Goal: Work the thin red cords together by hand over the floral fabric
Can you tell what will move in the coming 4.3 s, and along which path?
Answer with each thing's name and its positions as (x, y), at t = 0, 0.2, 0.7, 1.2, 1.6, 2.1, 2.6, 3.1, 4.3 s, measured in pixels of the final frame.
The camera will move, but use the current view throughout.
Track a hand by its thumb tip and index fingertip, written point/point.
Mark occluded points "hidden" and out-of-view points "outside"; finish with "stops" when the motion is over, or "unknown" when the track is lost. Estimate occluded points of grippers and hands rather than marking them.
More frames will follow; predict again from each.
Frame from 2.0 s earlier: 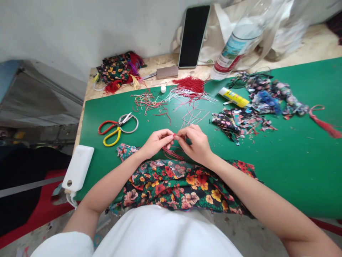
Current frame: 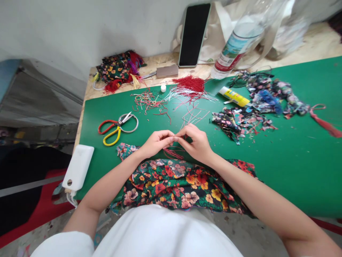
bundle of thin red and white cords: (169, 149) (169, 149) (170, 150) (172, 151) (173, 149) (179, 145) (173, 135) (171, 142) (175, 143)
left hand: (177, 138)/(175, 142) (178, 138)/(177, 142) (177, 139)/(174, 146) (177, 140)/(174, 147) (176, 141)/(177, 145) (171, 133)/(172, 138) (162, 122)/(161, 126) (165, 125)/(164, 130) (175, 135)/(173, 140)
right hand: (174, 138)/(177, 140) (176, 136)/(178, 140) (176, 136)/(177, 140) (174, 139)/(177, 140) (171, 148)/(174, 144) (177, 139)/(179, 147) (177, 137)/(182, 146) (174, 139)/(180, 148) (178, 135)/(186, 144)

